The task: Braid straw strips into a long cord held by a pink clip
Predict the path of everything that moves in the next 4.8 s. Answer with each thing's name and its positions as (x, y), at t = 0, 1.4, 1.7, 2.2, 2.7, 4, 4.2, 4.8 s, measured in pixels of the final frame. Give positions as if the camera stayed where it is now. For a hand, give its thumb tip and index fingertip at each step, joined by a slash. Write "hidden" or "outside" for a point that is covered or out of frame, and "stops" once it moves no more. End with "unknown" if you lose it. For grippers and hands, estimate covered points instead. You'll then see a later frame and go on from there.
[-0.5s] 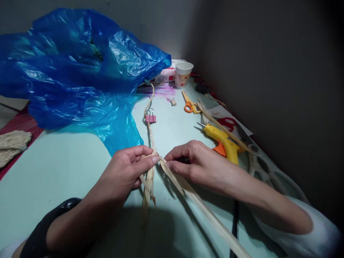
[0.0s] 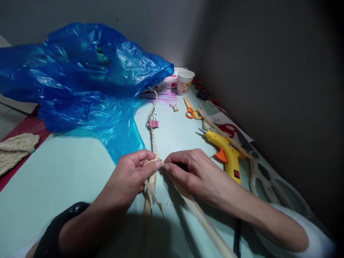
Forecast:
left hand: (165, 160)/(159, 166) (166, 166)/(166, 171) (166, 167)/(163, 172) (165, 166)/(162, 171) (164, 170)/(160, 162) (155, 182)/(158, 191) (157, 181)/(158, 185) (161, 167)/(162, 166)
right hand: (167, 166)/(176, 181) (167, 180)/(164, 185) (171, 183)/(167, 190) (164, 169)/(168, 174) (160, 166)/(158, 166) (160, 169)/(159, 174) (155, 170)/(157, 175) (163, 170)/(164, 168)

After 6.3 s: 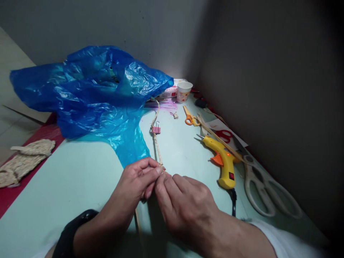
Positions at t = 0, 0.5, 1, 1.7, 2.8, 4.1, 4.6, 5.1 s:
left hand: (163, 165)/(162, 175) (160, 169)/(158, 172) (156, 172)/(157, 173) (162, 198)/(166, 191) (164, 172)/(158, 184) (159, 176)/(156, 190) (164, 198)/(166, 208) (166, 172)/(162, 178)
right hand: (162, 189)/(156, 188) (156, 169)/(155, 183) (160, 172)/(157, 183) (160, 171)/(156, 183) (170, 181)/(170, 187) (162, 172)/(162, 187) (160, 171)/(155, 187) (165, 177)/(157, 192)

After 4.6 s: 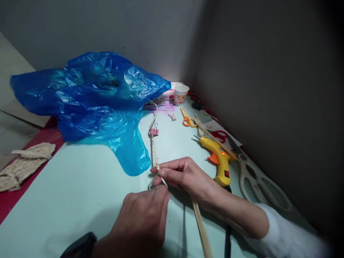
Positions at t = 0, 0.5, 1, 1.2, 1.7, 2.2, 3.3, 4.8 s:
left hand: (164, 197)/(166, 206) (165, 171)/(162, 177) (162, 175)/(157, 184) (161, 175)/(157, 186) (161, 175)/(156, 182) (161, 180)/(158, 187) (164, 202)/(170, 198) (165, 177)/(157, 182)
right hand: (159, 170)/(155, 185) (164, 176)/(157, 190) (171, 183)/(170, 187) (167, 193)/(164, 202) (158, 205)/(160, 208) (164, 178)/(157, 186) (157, 179)/(151, 185) (162, 207)/(158, 208)

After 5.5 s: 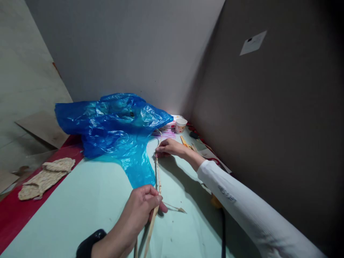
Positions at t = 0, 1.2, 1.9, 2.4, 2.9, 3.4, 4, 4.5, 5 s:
braided straw cord: (158, 179) (164, 174) (161, 160) (159, 160) (158, 160) (156, 159) (151, 155) stops
pink binder clip: (159, 154) (172, 156) (170, 147) (166, 155) (165, 157) (163, 157) (157, 149) (154, 152) (156, 154)
left hand: (166, 192)/(159, 199) (166, 184)/(156, 193) (165, 170)/(158, 175) (162, 166)/(157, 169) (159, 167)/(155, 168) (157, 166)/(155, 168) (154, 159)/(152, 161) (159, 161)/(156, 165) (160, 162)/(158, 166)
right hand: (156, 149)/(158, 152) (170, 154)/(168, 155) (168, 144)/(168, 145) (165, 149)/(167, 152) (163, 151)/(165, 154) (163, 151)/(164, 154) (158, 144)/(153, 147) (152, 147)/(153, 152) (155, 150)/(154, 153)

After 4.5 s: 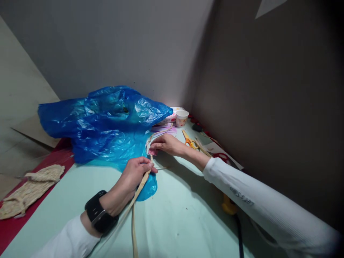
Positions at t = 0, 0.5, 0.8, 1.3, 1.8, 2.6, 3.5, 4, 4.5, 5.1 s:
loose straw strip: hidden hidden hidden (218, 161) (218, 161) (210, 148) (190, 195) (191, 199) (162, 173) (196, 212)
left hand: (157, 163)/(155, 168) (159, 164)/(157, 169) (160, 166)/(157, 171) (160, 166)/(156, 170) (161, 166)/(155, 174) (160, 164)/(154, 175) (157, 169)/(158, 166) (160, 166)/(157, 169) (160, 168)/(158, 172) (160, 169)/(156, 175)
right hand: (149, 147)/(151, 152) (153, 150)/(153, 153) (161, 154)/(159, 154) (158, 172)/(158, 174) (172, 168)/(169, 167) (215, 149)/(212, 152) (169, 175)/(169, 179) (179, 180)/(178, 184) (163, 170)/(163, 176) (163, 169)/(162, 174)

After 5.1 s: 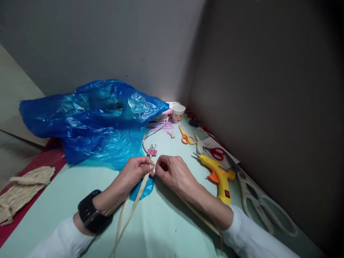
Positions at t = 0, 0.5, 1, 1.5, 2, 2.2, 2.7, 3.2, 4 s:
loose straw strip: (193, 209) (190, 211) (189, 207) (188, 212) (187, 214) (184, 215) (185, 212) (175, 201) (162, 186)
left hand: (156, 167)/(153, 173) (155, 168)/(153, 172) (155, 168)/(154, 172) (156, 167)/(154, 172) (155, 169)/(154, 173) (155, 169)/(153, 172) (154, 170)/(154, 172) stops
right hand: (159, 166)/(159, 172) (158, 166)/(158, 172) (159, 167)/(158, 172) (159, 167)/(158, 172) (158, 168)/(158, 173) (158, 167)/(157, 172) (158, 168)/(158, 173) (151, 172)/(157, 175) (154, 167)/(159, 173)

